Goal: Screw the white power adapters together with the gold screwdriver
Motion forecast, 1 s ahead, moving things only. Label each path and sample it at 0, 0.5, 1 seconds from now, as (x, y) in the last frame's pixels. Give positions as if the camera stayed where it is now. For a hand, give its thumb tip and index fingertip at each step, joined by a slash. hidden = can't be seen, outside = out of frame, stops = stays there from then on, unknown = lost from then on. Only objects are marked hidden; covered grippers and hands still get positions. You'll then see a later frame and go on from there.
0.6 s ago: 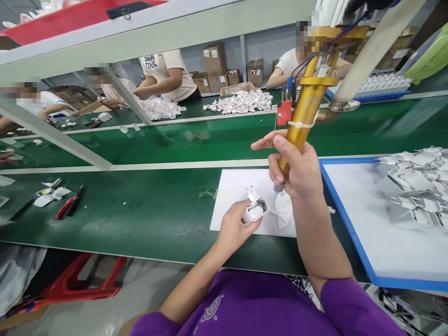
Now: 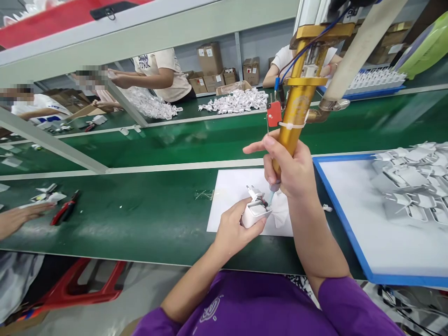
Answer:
white power adapter: (255, 212) (272, 208) (273, 206)
left hand: (261, 219)/(255, 200) (276, 216)/(267, 207) (277, 212)/(268, 203)
right hand: (266, 137)/(263, 143) (267, 138)/(260, 137) (273, 133)/(265, 129)

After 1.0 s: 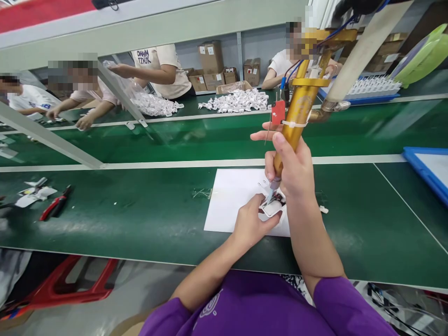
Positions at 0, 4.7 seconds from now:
gold screwdriver: (296, 119) (371, 117)
right hand: (276, 133)/(267, 129) (270, 167)/(265, 166)

